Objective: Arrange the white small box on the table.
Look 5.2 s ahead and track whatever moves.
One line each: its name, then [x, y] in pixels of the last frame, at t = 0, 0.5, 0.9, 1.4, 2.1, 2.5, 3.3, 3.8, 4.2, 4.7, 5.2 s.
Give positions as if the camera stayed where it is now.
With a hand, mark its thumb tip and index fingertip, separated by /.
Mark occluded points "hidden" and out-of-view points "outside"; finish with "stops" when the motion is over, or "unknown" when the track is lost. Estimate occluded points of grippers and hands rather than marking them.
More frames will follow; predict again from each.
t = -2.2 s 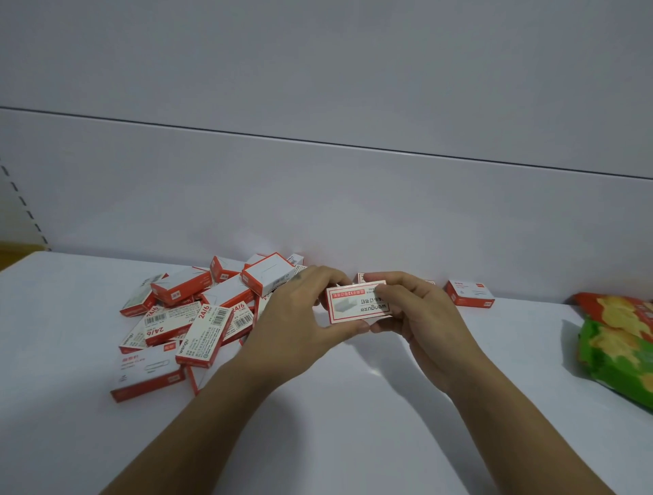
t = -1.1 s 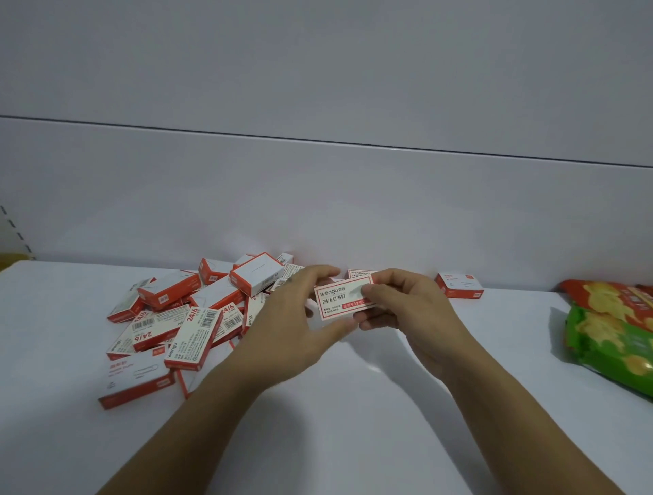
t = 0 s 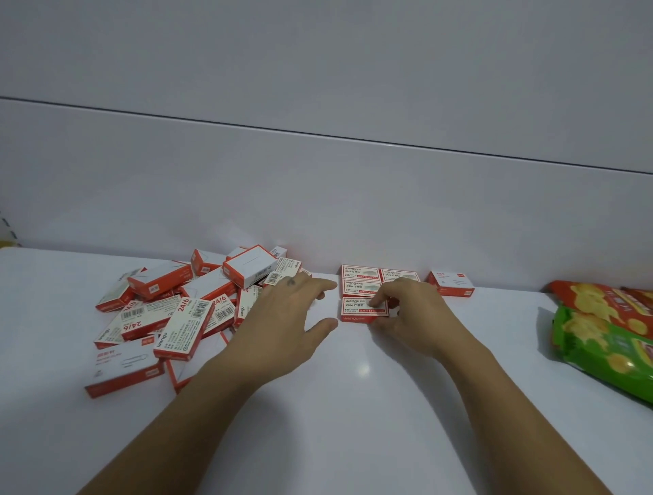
small red-bordered white staple box: hidden hidden hidden [250, 345] [317, 320] [334, 291] [426, 303] [407, 310] [408, 308] [402, 310] [402, 310]
left hand: [339, 313]/[338, 275] [338, 316]/[339, 284] [314, 307]/[310, 265] [267, 285]/[268, 255] [307, 322]/[311, 272] [326, 309]/[327, 274] [359, 331]/[358, 305] [358, 339]/[357, 313] [347, 325]/[345, 291] [352, 335]/[349, 293] [336, 312]/[334, 273]
right hand: [370, 319]/[369, 304] [366, 312]/[368, 303] [349, 312]/[353, 291] [259, 373]/[250, 318] [322, 330]/[325, 291] [347, 307]/[343, 278] [432, 315]/[427, 299] [416, 313]/[410, 302] [404, 307]/[405, 283] [404, 286]/[399, 295] [377, 276]/[376, 265]

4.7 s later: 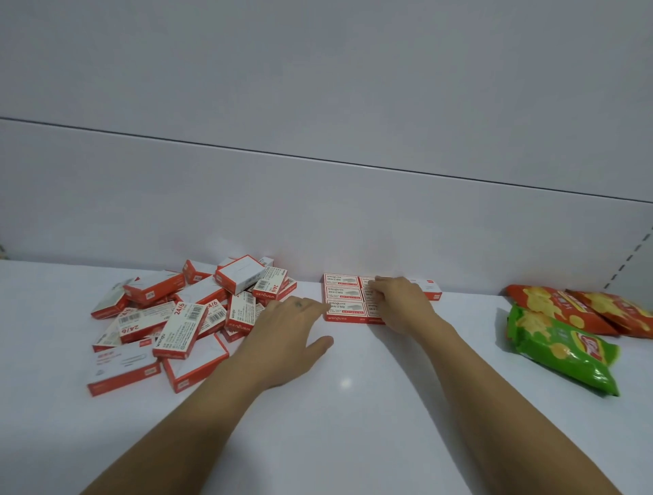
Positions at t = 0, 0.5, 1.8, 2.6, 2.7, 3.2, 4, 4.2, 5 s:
small white box with red sides: [240, 274] [240, 274] [308, 270] [324, 310] [323, 310] [339, 287] [358, 293] [397, 282] [457, 288]
left hand: [334, 333]/[331, 297] [319, 313]/[317, 279] [304, 304]/[290, 246] [319, 327]/[325, 285] [314, 323]/[329, 274] [334, 314]/[326, 277] [347, 309]/[345, 271] [377, 301]/[369, 261] [405, 304]/[399, 288]
right hand: [379, 291]/[376, 300] [356, 283]/[355, 274] [318, 269]/[308, 271] [333, 305]/[336, 299] [334, 314]/[335, 302] [340, 298]/[344, 286] [353, 305]/[349, 274] [396, 292]/[389, 266] [453, 293]/[450, 284]

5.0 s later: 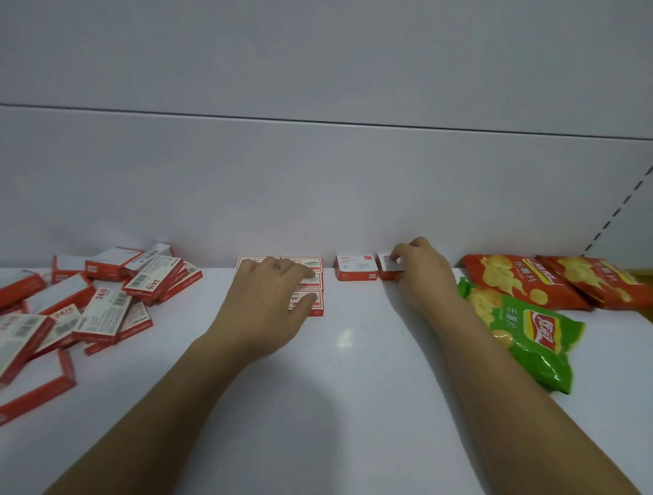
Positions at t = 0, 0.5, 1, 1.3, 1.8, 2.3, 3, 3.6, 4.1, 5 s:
small red-bordered white staple box: [153, 277] [153, 277] [153, 277] [163, 267] [208, 260] [308, 279] [308, 249] [296, 266] [271, 252] [258, 260]
left hand: [314, 292]/[312, 272] [314, 295]/[311, 276] [232, 271]/[222, 245] [172, 271]/[148, 250] [221, 275]/[210, 248] [300, 287]/[296, 271] [296, 274]/[290, 264] [272, 261]/[284, 258] [266, 270]/[264, 229] [224, 272]/[219, 244]
right hand: [394, 270]/[392, 259] [390, 270]/[381, 266] [285, 291]/[282, 256] [207, 298]/[206, 258] [244, 292]/[242, 242] [317, 285]/[318, 272] [321, 267]/[318, 265] [303, 277]/[299, 265] [289, 266]/[295, 223] [268, 261]/[272, 254]

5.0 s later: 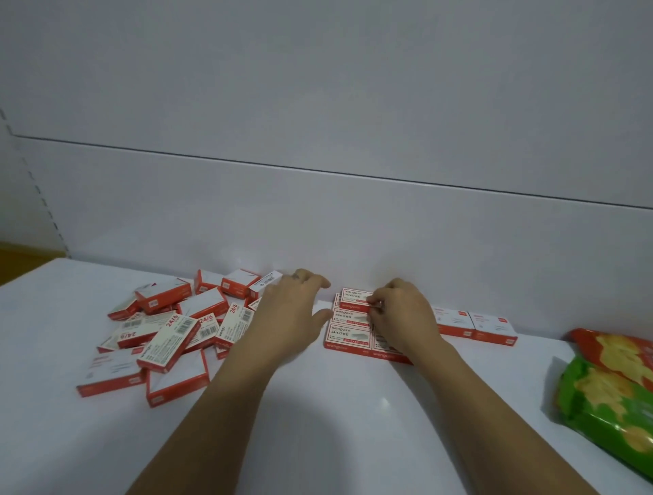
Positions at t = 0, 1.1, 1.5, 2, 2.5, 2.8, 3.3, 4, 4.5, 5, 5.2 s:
small red-bordered white staple box: [235, 325] [235, 327] [236, 327] [233, 329] [356, 299] [427, 313] [427, 335] [421, 330] [441, 326] [421, 326] [409, 312]
left hand: [332, 306]/[330, 280] [294, 323]/[282, 287] [217, 354]/[194, 309] [220, 355]/[199, 307] [351, 337]/[342, 275] [443, 336]/[428, 300] [436, 358]/[419, 317] [413, 321]/[414, 311] [441, 356]/[432, 311] [401, 335]/[410, 299] [391, 321]/[394, 280]
right hand: [366, 301]/[368, 295] [331, 303]/[332, 270] [231, 357]/[236, 323] [219, 355]/[239, 322] [353, 314]/[361, 307] [443, 305]/[425, 315] [450, 328]/[435, 313] [417, 352]/[418, 345] [453, 327]/[438, 326] [428, 345]/[429, 314] [417, 329]/[414, 303]

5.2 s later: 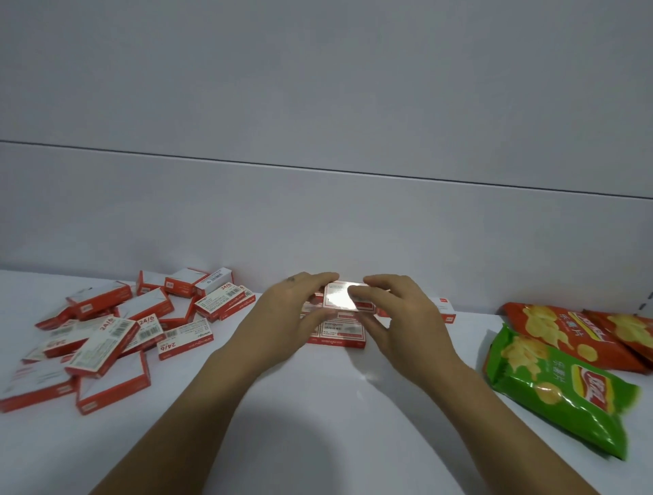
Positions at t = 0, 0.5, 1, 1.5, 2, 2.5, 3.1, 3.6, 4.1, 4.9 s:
small red-bordered white staple box: [219, 300] [219, 300] [219, 300] [219, 300] [209, 303] [216, 299] [380, 286] [376, 316] [366, 317] [375, 312]
left hand: [333, 307]/[335, 268] [310, 309]/[302, 283] [312, 308]/[306, 282] [295, 301]/[286, 269] [185, 336]/[168, 292] [199, 331]/[185, 287] [363, 309]/[358, 254] [369, 347]/[361, 300] [370, 339]/[364, 307] [358, 312]/[362, 287]
right hand: [358, 313]/[354, 288] [353, 294]/[348, 285] [345, 295]/[346, 292] [296, 304]/[300, 273] [205, 312]/[223, 293] [209, 304]/[224, 286] [355, 298]/[376, 277] [352, 335]/[378, 310] [364, 317]/[356, 323] [379, 322]/[377, 318]

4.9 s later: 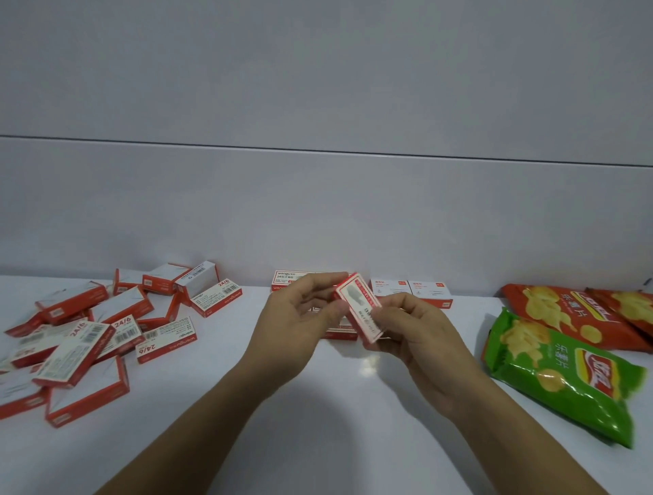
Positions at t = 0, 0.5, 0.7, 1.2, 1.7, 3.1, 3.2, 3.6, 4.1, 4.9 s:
small red-bordered white staple box: [360, 307] [365, 302] [368, 300] [345, 286] [294, 273] [290, 293] stops
small red-bordered white staple box: [215, 297] [215, 297] [215, 297] [215, 297] [215, 297] [215, 297] [215, 297] [215, 297] [202, 296] [311, 327]
left hand: [345, 305]/[349, 277] [370, 336]/[362, 279] [350, 321]/[360, 280] [338, 314]/[331, 248] [283, 287]/[282, 252] [249, 315]/[241, 276] [242, 311]/[232, 271] [194, 308]/[186, 260] [194, 302]/[189, 259] [317, 333]/[317, 300]
right hand: [369, 314]/[367, 310] [366, 310]/[370, 281] [385, 296]/[386, 289] [360, 299]/[363, 272] [303, 287]/[302, 255] [282, 301]/[286, 269] [271, 300]/[275, 266] [217, 308]/[228, 285] [201, 307]/[221, 284] [315, 333]/[319, 332]

